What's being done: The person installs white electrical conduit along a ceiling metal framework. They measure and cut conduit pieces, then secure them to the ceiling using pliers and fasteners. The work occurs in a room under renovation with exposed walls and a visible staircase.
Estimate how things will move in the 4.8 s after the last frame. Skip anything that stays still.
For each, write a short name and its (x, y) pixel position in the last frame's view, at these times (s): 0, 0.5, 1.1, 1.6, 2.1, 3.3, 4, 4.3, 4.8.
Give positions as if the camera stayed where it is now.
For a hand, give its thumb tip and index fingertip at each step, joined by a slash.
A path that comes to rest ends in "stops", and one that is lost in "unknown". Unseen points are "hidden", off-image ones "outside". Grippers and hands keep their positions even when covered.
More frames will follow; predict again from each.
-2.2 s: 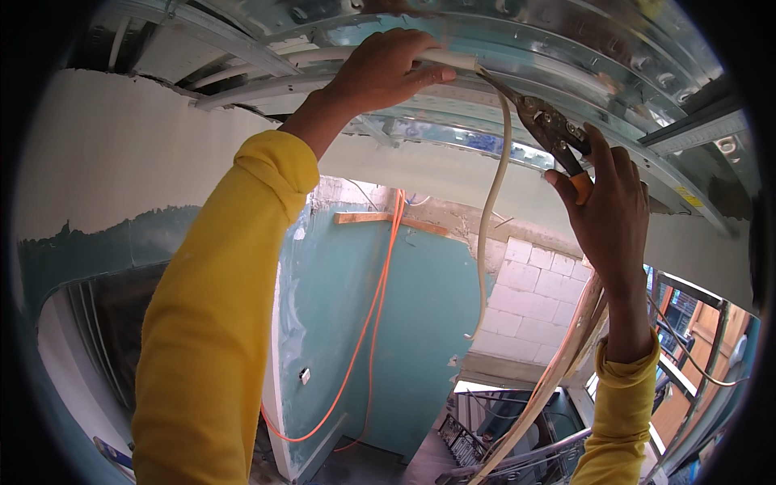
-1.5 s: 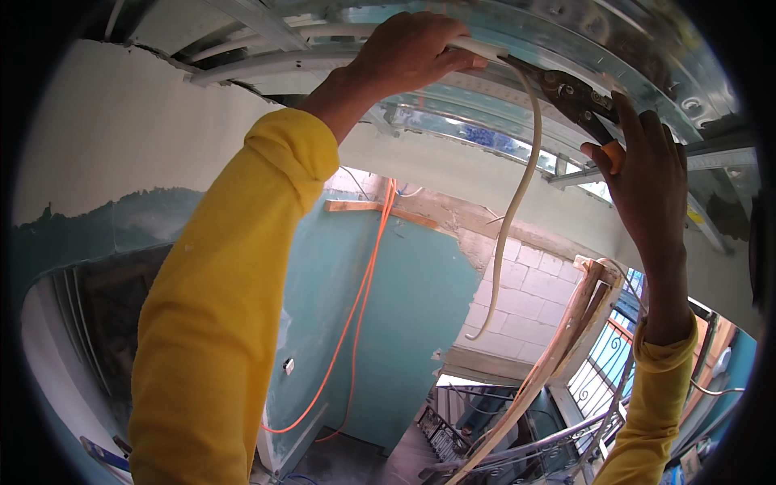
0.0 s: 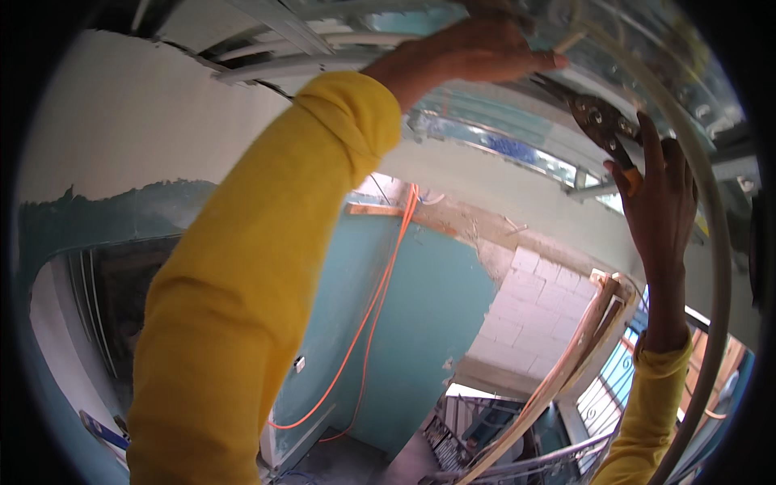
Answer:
orange-handled tin snips: (606, 129) (601, 129) (598, 127) (603, 137) (608, 135) (606, 141) (583, 140) (584, 169) (484, 117)
white conduit pipe: (358, 40) (360, 40) (366, 41) (367, 39) (362, 40) (367, 43) (375, 40) stops
cream electrical cable: (715, 218) (712, 214) (720, 214) (719, 219) (715, 208) (724, 214) (523, 206) (508, 212) (421, 284)
left hand: (574, 82)/(529, 51) (576, 78)/(520, 75) (578, 72)/(527, 75) (575, 66)/(517, 72) (572, 67)/(512, 81) (569, 75)/(515, 83) (511, 70)/(496, 61) (517, 73)/(489, 65) (510, 70)/(485, 66)
right hand: (629, 170)/(651, 121) (615, 170)/(640, 118) (602, 163)/(629, 119) (604, 174)/(631, 137) (626, 175)/(640, 172) (617, 187)/(630, 191) (538, 170)/(550, 162) (525, 166)/(527, 159) (433, 147)/(466, 134)

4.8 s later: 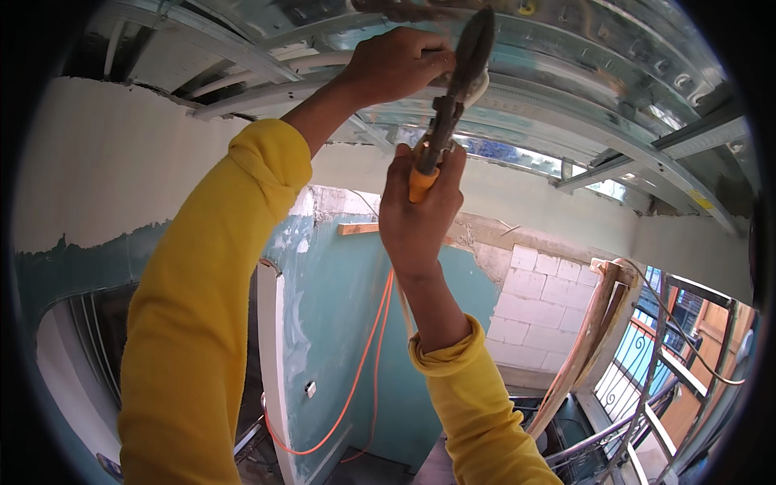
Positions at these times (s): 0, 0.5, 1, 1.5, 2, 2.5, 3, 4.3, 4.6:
orange-handled tin snips: (445, 119) (580, 185) (622, 158) (600, 252) (474, 182) (469, 159) (469, 209) (427, 165) (417, 156)
white conduit pipe: (330, 58) (340, 55) (348, 56) (336, 59) (328, 55) (329, 55) (334, 52) (343, 48) (346, 46)
cream electrical cable: (404, 303) (513, 163) (553, 160) (506, 200) (506, 200) (506, 200) (506, 200) (375, 255) (226, 242)
left hand: (467, 65)/(442, 65) (481, 84)/(447, 58) (494, 86)/(445, 67) (458, 72)/(451, 52) (455, 62)/(449, 46) (449, 62)/(451, 39) (469, 85)/(471, 33) (470, 44)/(469, 42) (467, 37)/(463, 40)
right hand: (397, 159)/(428, 140) (505, 179)/(523, 161) (555, 163)/(566, 148) (567, 309)/(533, 260) (485, 203)/(431, 219) (477, 163)/(435, 189) (471, 250)/(422, 238) (402, 192)/(383, 222) (392, 166)/(367, 200)

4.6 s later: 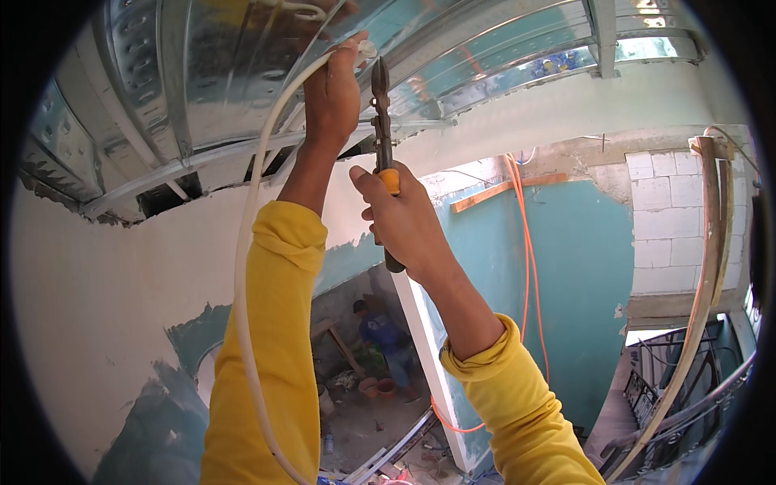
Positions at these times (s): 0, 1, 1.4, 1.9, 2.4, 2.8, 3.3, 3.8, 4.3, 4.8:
orange-handled tin snips: (384, 148) (387, 143) (392, 142) (408, 132) (413, 124) (417, 123) (418, 123) (403, 126) (414, 128) (416, 129)
white conduit pipe: (291, 118) (290, 121) (295, 122) (299, 120) (295, 121) (349, 57) (353, 54) (353, 52) (360, 52) (360, 57)
cream electrical cable: (241, 267) (274, 267) (266, 262) (249, 254) (225, 255) (191, 245) (161, 237) (168, 219) (124, 153) (128, 167)
left hand: (345, 45)/(365, 36) (345, 50)/(353, 41) (339, 46)/(354, 25) (344, 46)/(349, 14) (336, 42)/(352, 26) (328, 35)/(351, 13) (334, 30)/(360, 13) (338, 27)/(363, 14) (335, 20)/(359, 19) (346, 25)/(361, 29)
right hand: (359, 172)/(375, 196) (372, 183)/(393, 195) (379, 180)/(403, 185) (405, 172)/(428, 171) (416, 162)/(437, 155) (421, 153)/(443, 148) (413, 150)/(440, 147) (389, 159)/(416, 158) (400, 163)/(429, 164) (402, 162)/(431, 164)

